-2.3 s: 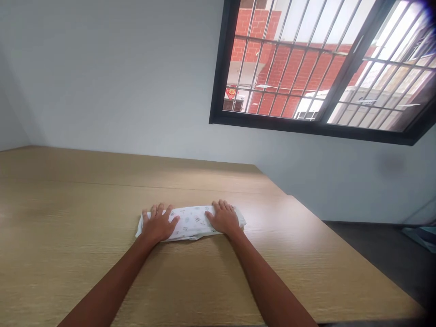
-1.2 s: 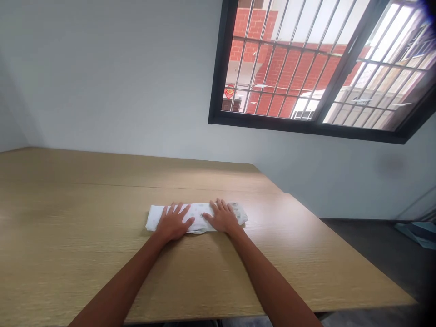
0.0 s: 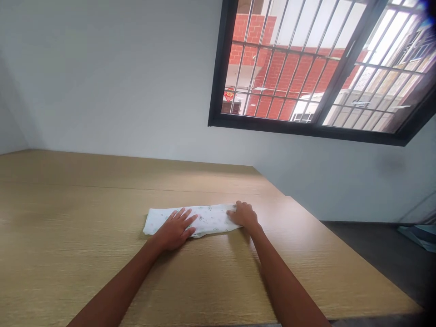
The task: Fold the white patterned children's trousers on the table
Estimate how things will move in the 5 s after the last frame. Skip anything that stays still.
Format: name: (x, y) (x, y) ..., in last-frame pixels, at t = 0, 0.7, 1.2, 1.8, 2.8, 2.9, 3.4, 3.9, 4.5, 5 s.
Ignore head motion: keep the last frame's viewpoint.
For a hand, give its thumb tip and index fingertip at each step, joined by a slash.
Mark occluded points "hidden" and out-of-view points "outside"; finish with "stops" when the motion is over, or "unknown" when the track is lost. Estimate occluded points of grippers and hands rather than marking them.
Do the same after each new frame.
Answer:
white patterned children's trousers: (199, 220) (199, 220) (199, 217) (185, 217) (175, 222) (175, 222) (195, 227) stops
left hand: (195, 227)/(198, 215) (194, 228)/(198, 216) (202, 236)/(210, 226) (172, 190)/(189, 198) (161, 216)/(170, 205) (160, 218)/(170, 205) (192, 224)/(193, 212) (205, 238)/(208, 218) (189, 224)/(189, 212) (188, 219)/(188, 211)
right hand: (230, 210)/(235, 207) (232, 206)/(236, 209) (233, 201)/(232, 198) (201, 209)/(197, 198) (190, 237)/(187, 228) (190, 237)/(187, 229) (199, 221)/(216, 232) unknown

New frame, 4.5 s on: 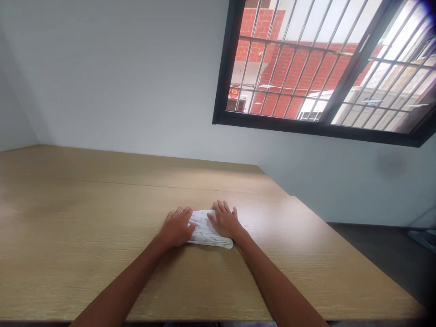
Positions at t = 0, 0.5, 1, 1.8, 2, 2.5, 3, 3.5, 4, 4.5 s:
white patterned children's trousers: (202, 228) (202, 228) (203, 224) (201, 226) (201, 227) (197, 218) (198, 214) (197, 216) (203, 218) (196, 216)
left hand: (193, 222)/(193, 210) (191, 216)/(192, 208) (190, 217)/(189, 206) (202, 234)/(207, 231) (195, 227)/(203, 228) (187, 242)/(198, 224) (196, 210)/(196, 213) (190, 208)/(189, 204) (198, 215)/(202, 212) (208, 230)/(207, 208)
right hand: (208, 211)/(213, 201) (198, 215)/(203, 206) (212, 211)/(213, 208) (217, 226)/(214, 215) (215, 230)/(210, 223) (211, 214)/(209, 213) (208, 206)/(211, 210) (209, 212)/(212, 213) (207, 214)/(201, 205) (199, 214)/(198, 200)

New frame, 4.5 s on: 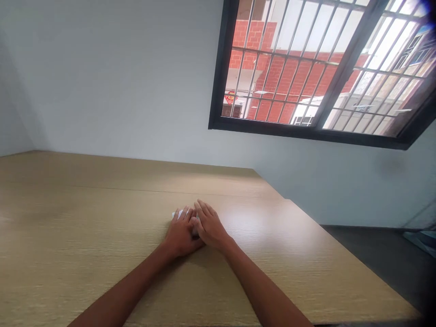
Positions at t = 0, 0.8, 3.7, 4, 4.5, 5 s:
white patterned children's trousers: (191, 221) (191, 223) hidden (183, 229) (190, 240) (187, 251)
left hand: (203, 235)/(202, 212) (193, 234)/(193, 209) unknown
right hand: (194, 218)/(193, 204) (193, 222)/(196, 207) (164, 233)/(170, 248) (187, 213)/(187, 215) (193, 220)/(200, 229) (194, 240)/(189, 243)

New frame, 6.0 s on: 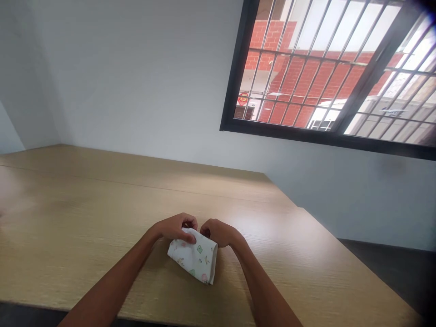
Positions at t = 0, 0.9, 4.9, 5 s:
white patterned children's trousers: (194, 256) (191, 253) outside outside
left hand: (194, 243)/(194, 233) (196, 217)/(193, 228) outside outside
right hand: (210, 242)/(205, 245) (200, 245)/(197, 243) (276, 306)/(269, 296) (264, 282)/(259, 268)

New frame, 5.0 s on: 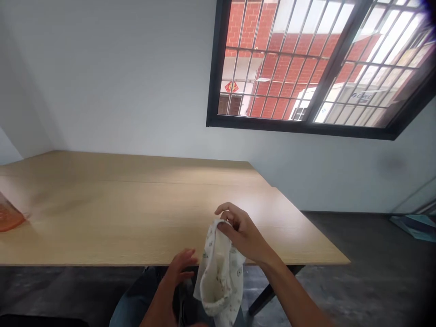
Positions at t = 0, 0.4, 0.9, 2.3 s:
white patterned children's trousers: (221, 274) (212, 250) (212, 248) (198, 218)
left hand: (204, 316)/(194, 259) (198, 241)/(190, 250) (165, 237)/(171, 225) (190, 206)/(192, 198)
right hand: (219, 223)/(218, 218) (226, 214)/(224, 209) (239, 232)/(238, 232) (207, 205)/(203, 201)

